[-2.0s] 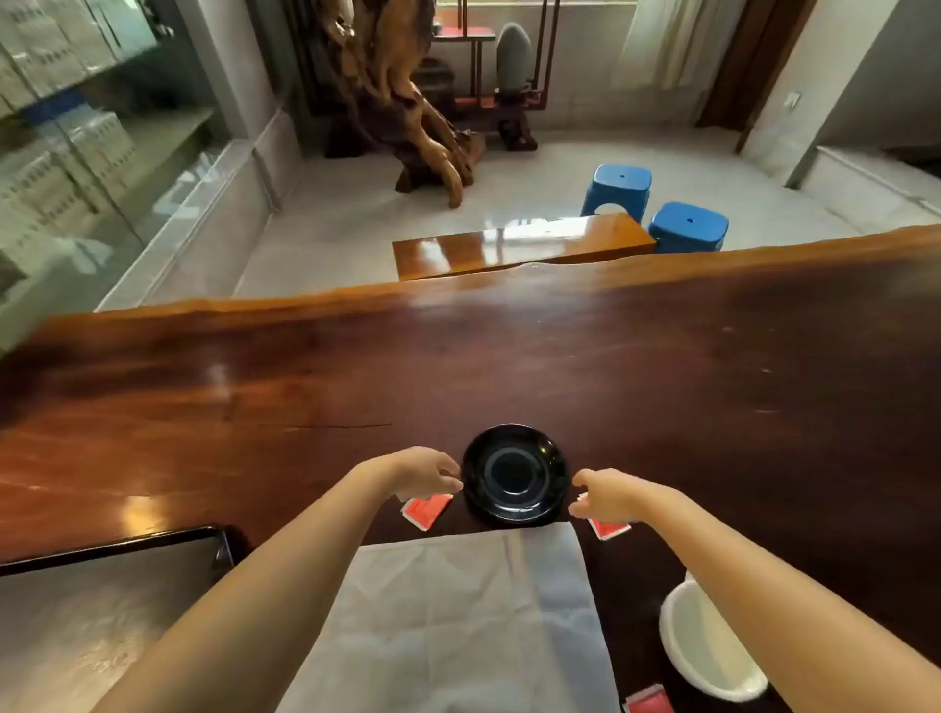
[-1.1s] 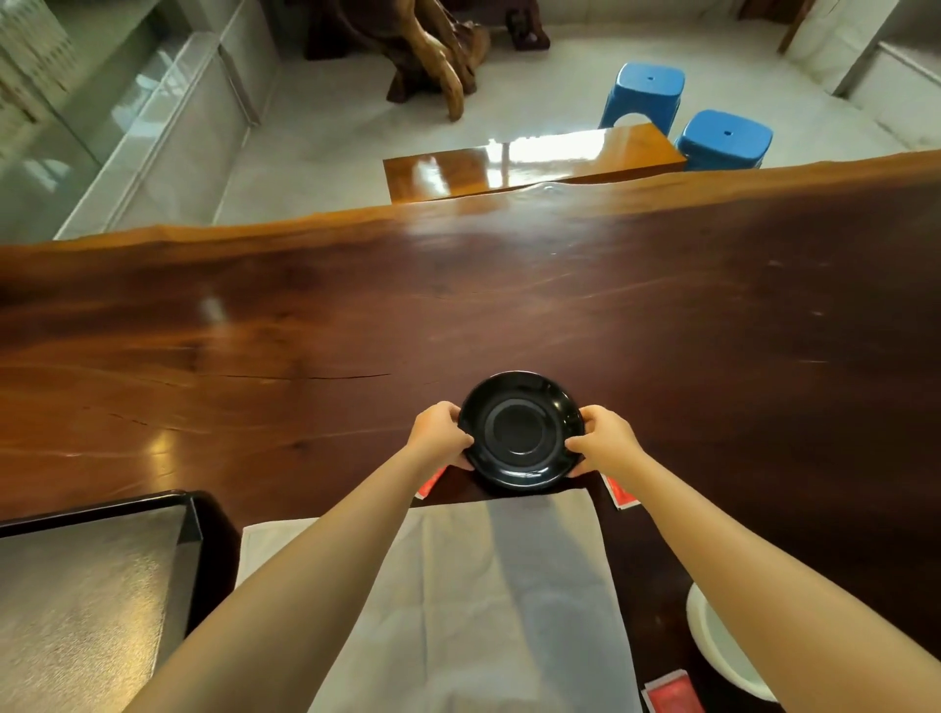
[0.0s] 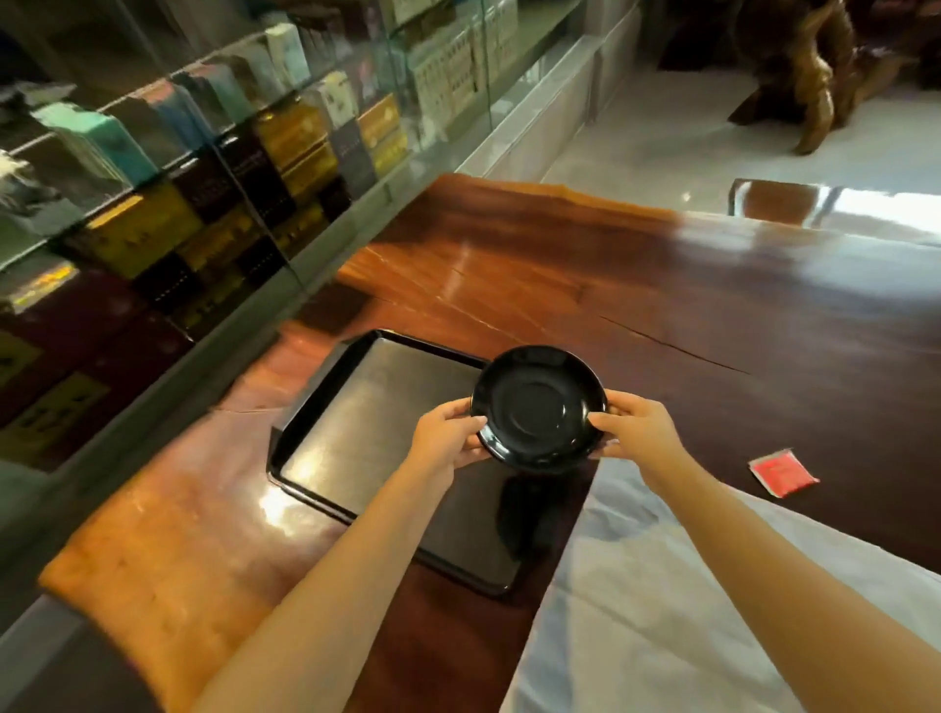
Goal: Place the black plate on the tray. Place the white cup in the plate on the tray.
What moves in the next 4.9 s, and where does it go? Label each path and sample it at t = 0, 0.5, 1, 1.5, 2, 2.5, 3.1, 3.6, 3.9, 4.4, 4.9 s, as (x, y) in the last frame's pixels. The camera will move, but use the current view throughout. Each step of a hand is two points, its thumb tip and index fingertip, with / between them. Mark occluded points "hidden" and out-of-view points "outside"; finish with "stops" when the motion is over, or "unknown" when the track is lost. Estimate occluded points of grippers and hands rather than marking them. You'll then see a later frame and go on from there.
black plate: (538, 407) (409, 381) (404, 387) (398, 395) stops
white cup: outside outside outside outside outside outside outside outside outside (781, 473) (441, 382)
left hand: (484, 424)/(485, 404) (371, 400)/(367, 391) (364, 403)/(360, 396) (444, 399)/(445, 391) (749, 519)/(740, 499) outside outside outside outside (718, 410)/(724, 389) (395, 373)/(398, 366)
right hand: (593, 425)/(584, 398) (452, 384)/(448, 371) (443, 386)/(452, 372) (528, 422)/(544, 401) (842, 579)/(849, 563) outside outside outside outside (772, 559)/(787, 431) (456, 417)/(472, 358)

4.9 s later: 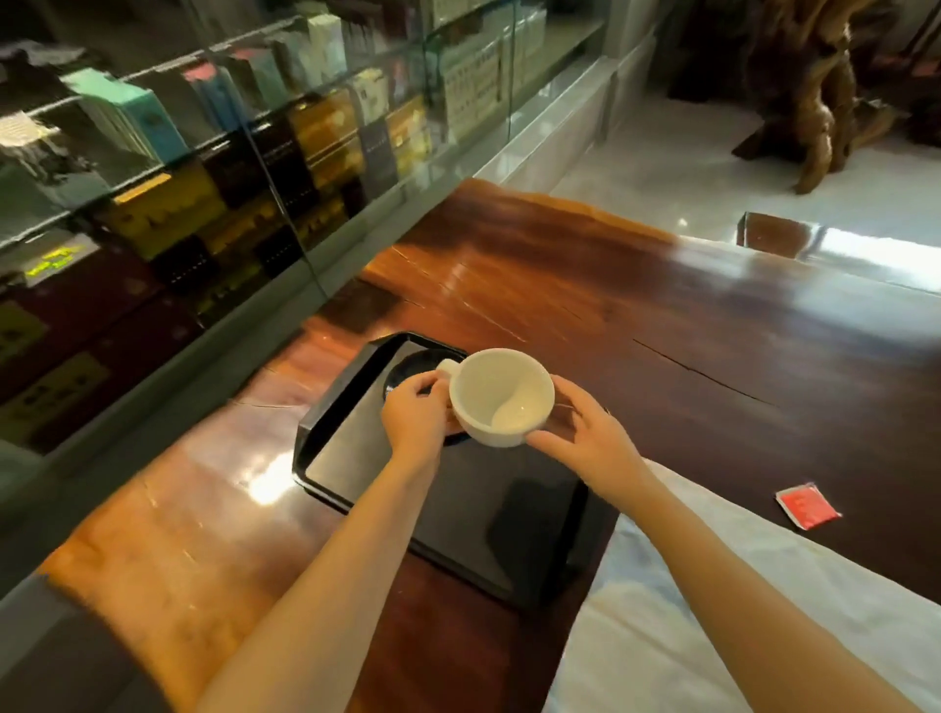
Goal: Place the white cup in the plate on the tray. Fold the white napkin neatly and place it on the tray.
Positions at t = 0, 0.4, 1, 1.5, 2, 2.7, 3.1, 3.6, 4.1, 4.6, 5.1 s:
white cup: (501, 395) (437, 369) (434, 376) (433, 377) stops
white cloth napkin: (720, 632) (720, 632) (720, 632) (720, 632) (720, 632) (720, 632) (720, 632) (720, 632) (720, 632) (720, 632) (759, 697)
left hand: (445, 381)/(446, 374) (403, 372)/(410, 355) (403, 382)/(393, 368) (393, 389)/(392, 378) (529, 383)/(529, 392) (801, 606)/(791, 600) (747, 707)/(748, 643) (740, 674)/(724, 612) (688, 667)/(687, 607) outside outside
right hand: (518, 432)/(535, 374) (438, 400)/(456, 351) (437, 404)/(450, 357) (439, 406)/(456, 357) (609, 406)/(610, 368) outside outside/(872, 699) outside/(887, 690) outside outside outside

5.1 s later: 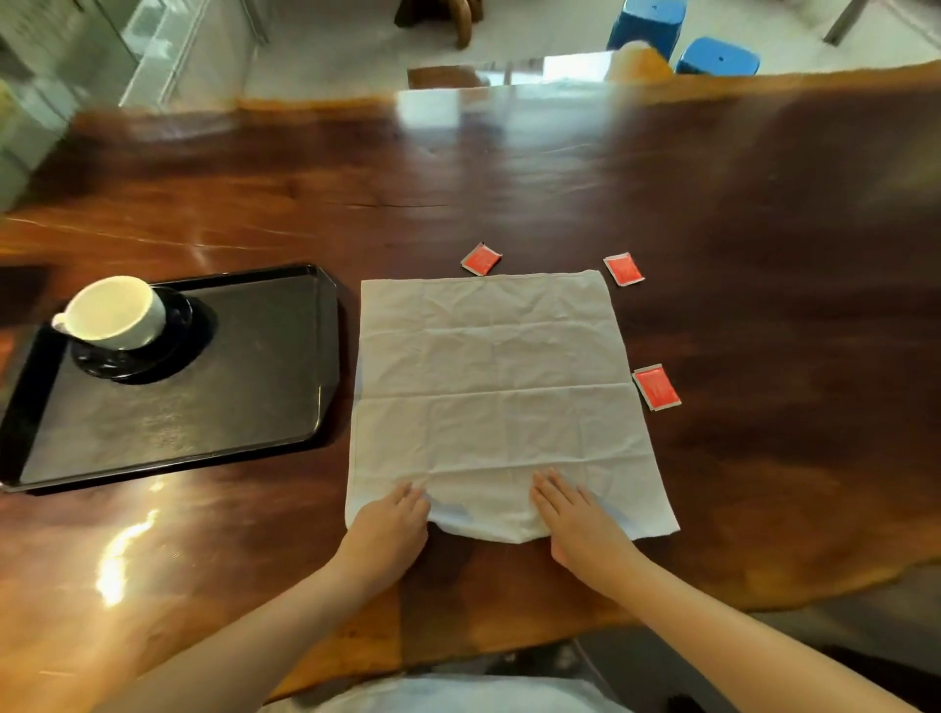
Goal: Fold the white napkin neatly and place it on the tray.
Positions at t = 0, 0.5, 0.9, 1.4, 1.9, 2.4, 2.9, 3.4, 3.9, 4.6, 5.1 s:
white cloth napkin: (500, 394) (494, 369) (496, 339) (488, 339) (488, 343) (484, 348) (485, 346) (497, 351) (498, 353) (495, 352) (492, 329)
left hand: (412, 555)/(420, 534) (378, 444)/(387, 441) (350, 310)/(365, 303) (366, 274)/(375, 274) (438, 305)/(436, 283) (428, 311)/(410, 286) (417, 307)/(395, 283) (446, 347)/(428, 323) (427, 374)/(402, 343) (379, 440)/(396, 406) (381, 367)/(386, 370)
right hand: (554, 520)/(529, 476) (620, 416)/(622, 426) (639, 284)/(637, 287) (590, 261)/(589, 266) (491, 300)/(489, 279) (525, 304)/(529, 277) (554, 301)/(559, 274) (476, 351)/(473, 326) (563, 344)/(571, 311) (596, 396)/(579, 374) (625, 334)/(626, 343)

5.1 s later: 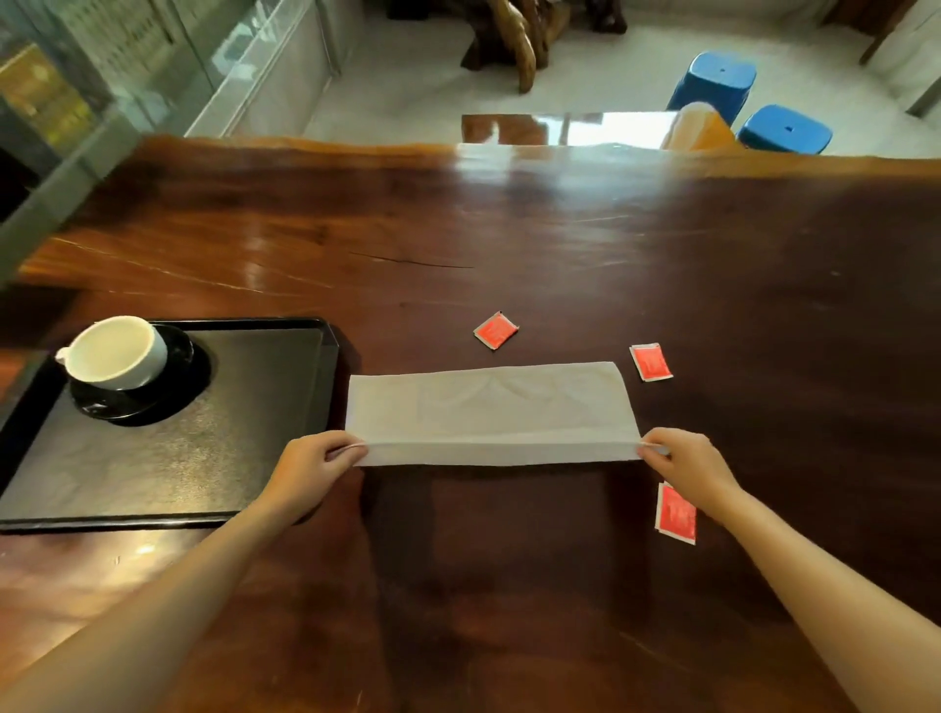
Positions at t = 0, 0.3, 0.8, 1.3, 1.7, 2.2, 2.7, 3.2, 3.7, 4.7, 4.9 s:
white cloth napkin: (493, 416) (502, 402) (502, 398) (500, 402) (494, 403) (494, 403) (494, 401) (493, 396) (508, 337) (409, 153) (417, 270)
left hand: (363, 451)/(367, 455) (357, 396)/(364, 403) (364, 368)/(369, 385) (403, 389)/(401, 366) (421, 389)/(403, 365) (423, 388)/(402, 359) (541, 421)/(538, 383) (533, 397)/(538, 363) (517, 214)/(538, 189) (386, 17)/(378, 17) (365, 282)/(374, 268)
right hand: (640, 447)/(641, 456) (645, 382)/(652, 397) (621, 341)/(620, 353) (565, 363)/(563, 344) (500, 391)/(502, 360) (586, 374)/(592, 345) (623, 396)/(642, 392) (619, 364)/(617, 361) (547, 204)/(543, 207) (496, 23)/(492, 30) (482, 274)/(470, 260)

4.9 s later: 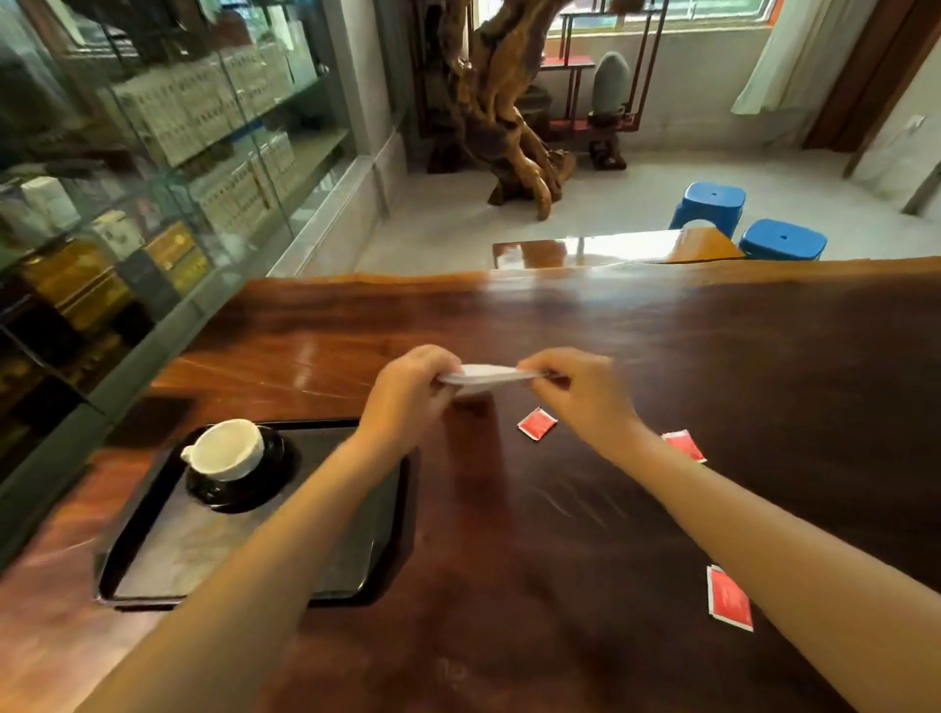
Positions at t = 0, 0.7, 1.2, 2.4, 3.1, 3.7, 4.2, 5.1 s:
white cloth napkin: (485, 378) (480, 522) (481, 467) (478, 484) (476, 474) (476, 474) (476, 474) (489, 489)
left hand: (447, 388)/(453, 378) (472, 634)/(473, 617) (453, 419)/(459, 416) (479, 522)/(449, 503) (496, 534)/(456, 521) (499, 532)/(458, 523) (522, 514)/(495, 490) (482, 455)/(473, 452)
right hand: (532, 379)/(523, 369) (535, 616)/(524, 598) (500, 407)/(495, 408) (476, 428)/(475, 429) (458, 502)/(431, 485) (456, 425)/(447, 404) (473, 441)/(461, 418) (492, 444)/(495, 443)

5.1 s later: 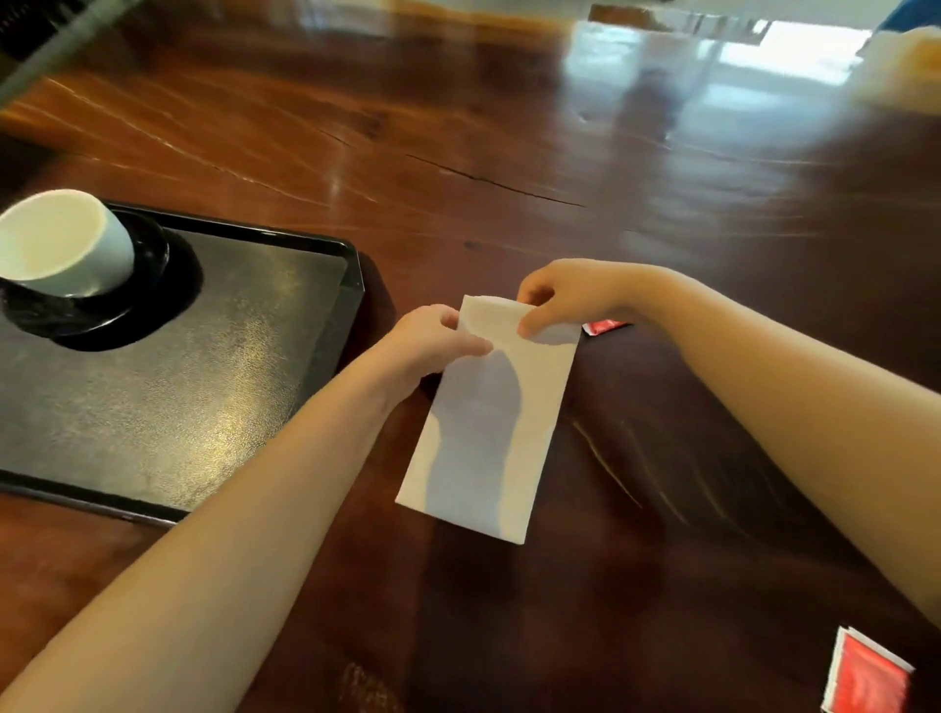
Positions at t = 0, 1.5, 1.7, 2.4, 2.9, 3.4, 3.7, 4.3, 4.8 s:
white cloth napkin: (493, 416) (512, 488) (513, 492) (515, 493) (536, 447) (554, 434) (553, 439) (550, 437) (547, 432)
left hand: (496, 345)/(481, 335) (468, 542)/(482, 533) (458, 570)/(479, 573) (471, 580)/(493, 566) (500, 444)/(501, 404) (513, 371)/(512, 349) (508, 370)/(506, 370) (496, 375)/(494, 382) (489, 371)/(486, 376)
right hand: (517, 329)/(524, 329) (554, 555)/(535, 514) (566, 493)/(539, 459) (565, 534)/(545, 465) (576, 492)/(571, 468) (589, 385)/(598, 383) (589, 388)/(592, 402) (577, 383)/(574, 384) (567, 383)/(565, 383)

